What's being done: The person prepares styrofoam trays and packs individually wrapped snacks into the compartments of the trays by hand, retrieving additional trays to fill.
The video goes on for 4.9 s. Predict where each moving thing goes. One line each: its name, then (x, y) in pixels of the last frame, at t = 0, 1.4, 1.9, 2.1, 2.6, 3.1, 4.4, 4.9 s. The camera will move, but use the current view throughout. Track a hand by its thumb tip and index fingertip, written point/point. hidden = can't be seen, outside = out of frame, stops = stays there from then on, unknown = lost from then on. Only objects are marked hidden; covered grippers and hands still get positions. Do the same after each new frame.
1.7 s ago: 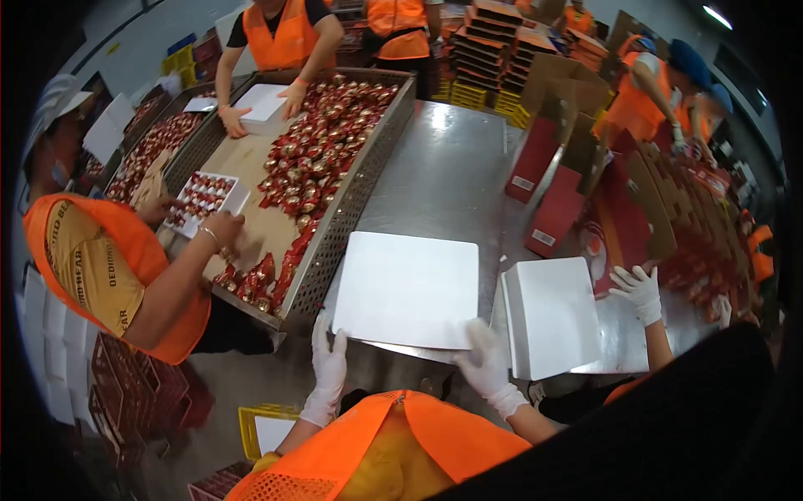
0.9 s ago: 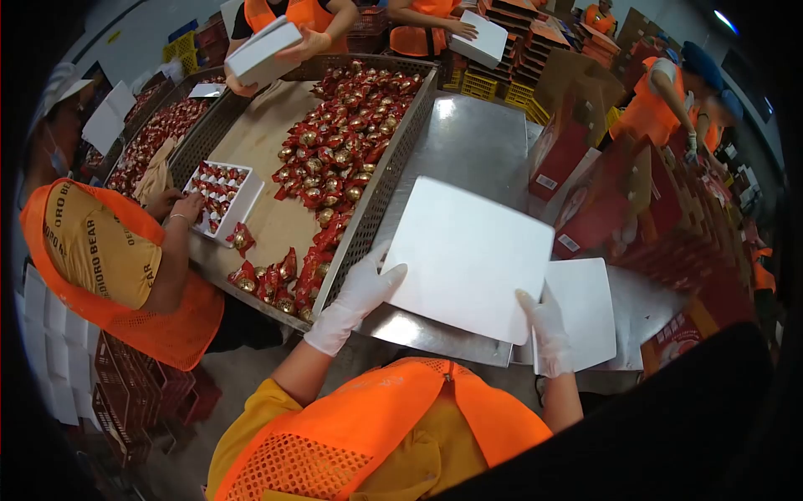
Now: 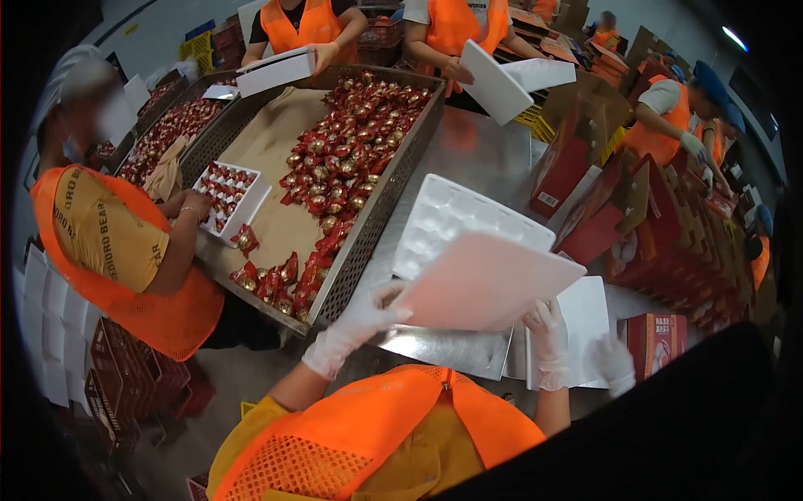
white foam tray with compartments: (462, 225) (471, 242) (454, 312) (454, 308) (447, 300) (427, 294) stops
white foam lid: (489, 283) (559, 281) (383, 288) (383, 288) hidden hidden hidden hidden
gold egg snack in red wrapper: hidden hidden hidden hidden hidden hidden (412, 252) (482, 291)
left hand: (413, 315)/(420, 291) (399, 293)/(407, 288) (392, 328)/(381, 318) (394, 311)/(367, 298) (399, 278)/(383, 267) (319, 232)/(329, 218) (399, 269)/(403, 232) (457, 313)/(468, 303)
right hand: (538, 304)/(538, 289) (550, 322)/(567, 313) (539, 342)/(537, 338) (503, 322)/(511, 304) (497, 331)/(499, 316) (498, 317)/(506, 301) (398, 253)/(416, 223) (487, 295)/(477, 267)

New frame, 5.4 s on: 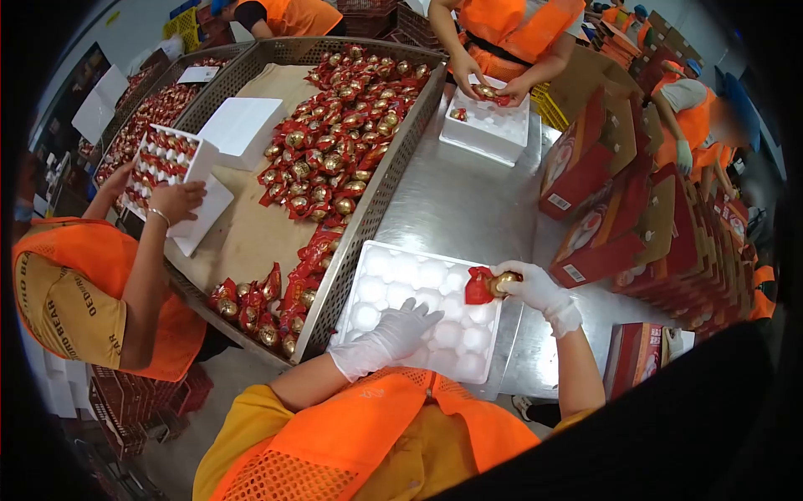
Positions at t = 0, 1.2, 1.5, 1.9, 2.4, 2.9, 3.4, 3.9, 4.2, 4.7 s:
gold egg snack in red wrapper: (499, 284) (479, 279) hidden hidden hidden (488, 281) stops
gold egg snack in red wrapper: hidden hidden hidden (309, 190) (304, 186) (428, 229) (467, 272) (460, 277) stops
gold egg snack in red wrapper: hidden hidden hidden (276, 207) (244, 224) (343, 246) (434, 289) (420, 289) (418, 272) (415, 265)
left hand: (426, 339)/(435, 319) (335, 240)/(339, 232) (320, 223)/(317, 199) (263, 201)/(278, 195) (226, 217)/(250, 211) (323, 223)/(351, 207) (433, 268)/(448, 264) (422, 265)/(433, 269) (412, 254)/(424, 252) (406, 246)/(418, 244)
right hand: (501, 287)/(495, 276) (484, 285)/(483, 276) (402, 239)/(399, 226) (317, 203)/(318, 177) (305, 204)/(307, 184) (431, 250)/(427, 216) (471, 262)/(467, 268) (460, 267)/(472, 265) (460, 281)/(462, 271) (466, 279)/(465, 275)

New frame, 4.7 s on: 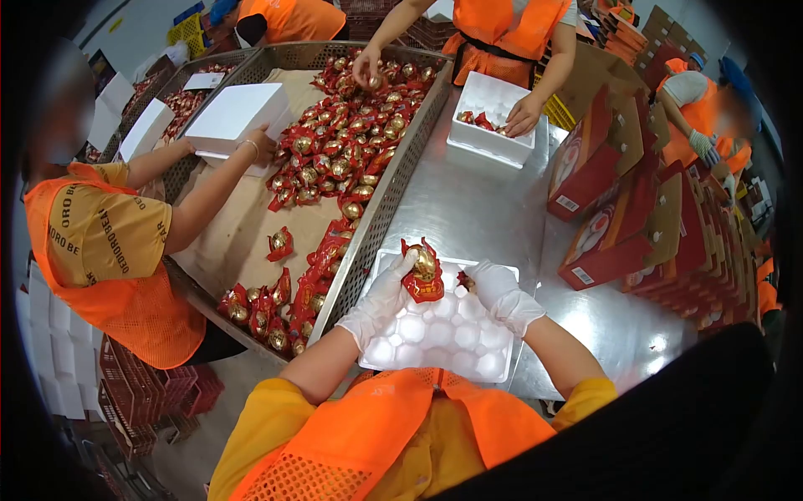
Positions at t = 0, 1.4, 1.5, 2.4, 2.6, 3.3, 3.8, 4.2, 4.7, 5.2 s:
gold egg snack in red wrapper: (423, 269) (416, 273) (418, 274) (439, 278) stops
gold egg snack in red wrapper: hidden hidden hidden hidden hidden hidden (351, 144) (351, 182) (412, 273) (411, 279)
gold egg snack in red wrapper: hidden hidden hidden hidden hidden (344, 176) (273, 214) (284, 242) (364, 312) (374, 314)
left hand: (413, 251)/(426, 248) (421, 280)/(420, 271) (426, 285)/(425, 271) (378, 261)/(379, 255) (335, 227)/(325, 217) (344, 184)/(337, 166) (258, 213)/(274, 210) (271, 236)/(288, 228) (363, 303)/(378, 296) (374, 307)/(378, 301)
right hand: (474, 282)/(473, 279) (443, 284)/(439, 279) (443, 284)/(438, 281) (444, 309)/(440, 300) (452, 327)/(448, 315) (371, 213)/(361, 204) (354, 157)/(343, 149) (362, 189)/(353, 170) (405, 264)/(408, 267) (416, 282)/(416, 277)

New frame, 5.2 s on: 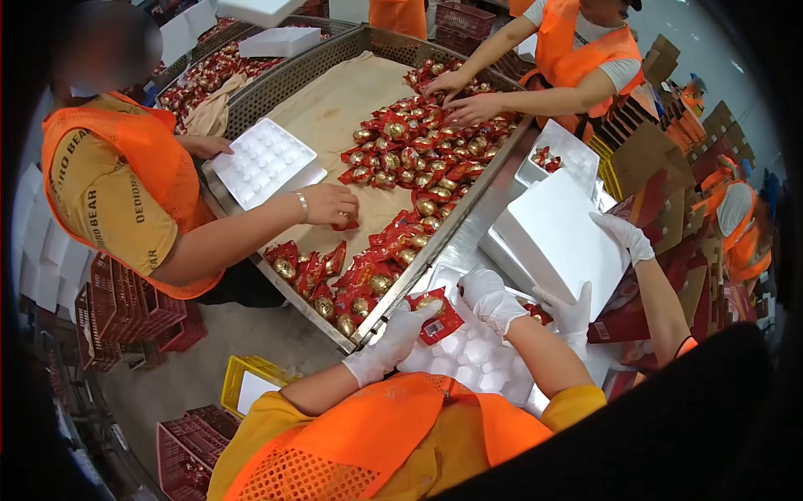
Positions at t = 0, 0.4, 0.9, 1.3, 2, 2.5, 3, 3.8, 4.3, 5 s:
gold egg snack in red wrapper: (430, 309) (435, 312) (456, 281) (456, 271) (446, 283) hidden hidden hidden hidden hidden
gold egg snack in red wrapper: hidden hidden hidden hidden hidden hidden hidden hidden (394, 193) (508, 299)
gold egg snack in red wrapper: hidden hidden hidden hidden hidden hidden hidden (407, 232) (329, 227) (457, 275)
left hand: (435, 303)/(436, 299) (440, 312)/(439, 299) (455, 295)/(442, 267) (451, 303)/(440, 286) (424, 334)/(429, 322) (404, 257)/(407, 249) (384, 248)/(387, 236) (410, 255)/(411, 230) (312, 206)/(333, 208) (468, 261)/(470, 252)
right hand: (468, 292)/(468, 287) (469, 295)/(470, 284) (458, 295)/(451, 267) (450, 276)/(453, 264) (451, 282)/(445, 273) (438, 229)/(435, 210) (421, 238)/(420, 222) (432, 176)/(420, 166) (399, 208)/(400, 188) (515, 301)/(504, 292)

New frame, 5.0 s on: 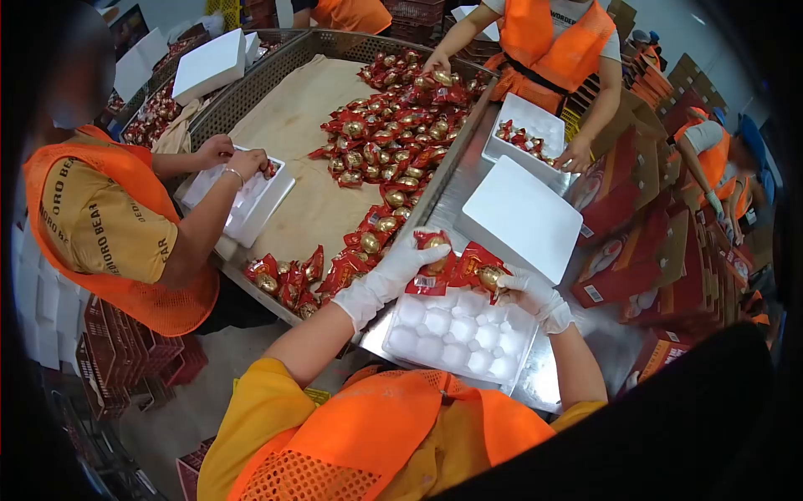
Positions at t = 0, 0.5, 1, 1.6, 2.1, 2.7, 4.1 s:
gold egg snack in red wrapper: (489, 276) (557, 320) (542, 315) (527, 316) (521, 318) stops
gold egg snack in red wrapper: (433, 259) (480, 280) (503, 299) (503, 311) (509, 315) (505, 313) (471, 299)
left hand: (441, 243)/(442, 234) (484, 264)/(486, 267) (507, 311)/(506, 286) (497, 318)/(499, 305) (517, 309)/(509, 306) (509, 300)/(508, 306) (381, 249)/(366, 227)
right hand: (496, 276)/(484, 269) (567, 319)/(557, 300) (543, 314)/(539, 311) (522, 322)/(532, 303) (520, 323)/(521, 311) (516, 323)/(516, 307) (424, 238)/(419, 230)

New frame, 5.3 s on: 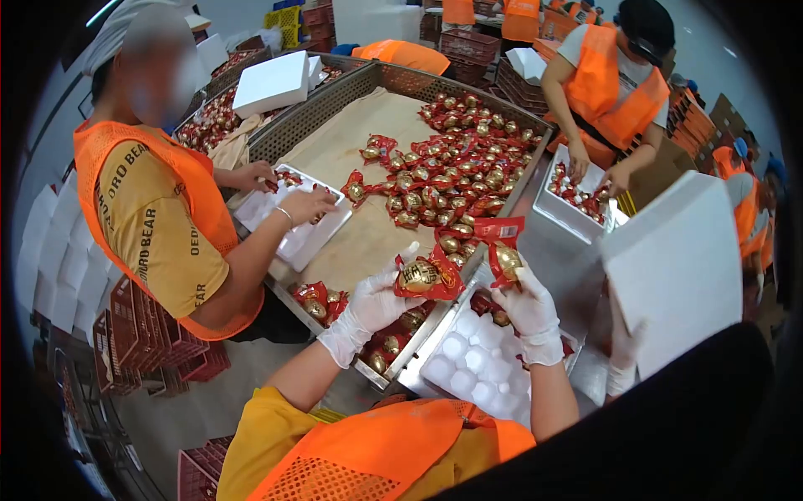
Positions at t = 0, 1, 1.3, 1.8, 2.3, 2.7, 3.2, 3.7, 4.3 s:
gold egg snack in red wrapper: (504, 261) (528, 353) (519, 353) (506, 352) hidden hidden hidden hidden hidden
gold egg snack in red wrapper: (420, 277) (487, 321) (480, 319) (485, 324) (498, 334) (499, 337) (487, 338) stops
gold egg snack in red wrapper: hidden hidden hidden hidden hidden hidden hidden (316, 277) (364, 289)
gold egg snack in red wrapper: hidden hidden hidden hidden hidden hidden hidden (398, 289) (444, 273)
left hand: (391, 275)/(413, 246) (495, 310)/(491, 318) (485, 306)/(485, 311) (487, 309)/(487, 312) (504, 340)/(492, 324) (497, 348)/(499, 326) (404, 332)/(426, 311) (296, 268)/(314, 254) (349, 283)/(363, 265)
right hand: (522, 272)/(510, 249) (532, 356)/(517, 337) (511, 356)/(508, 349) (507, 356)/(508, 345) (523, 351)/(523, 330) (491, 346)/(496, 325) (490, 341)/(491, 330) (406, 283)/(394, 279) (450, 285)/(440, 268)

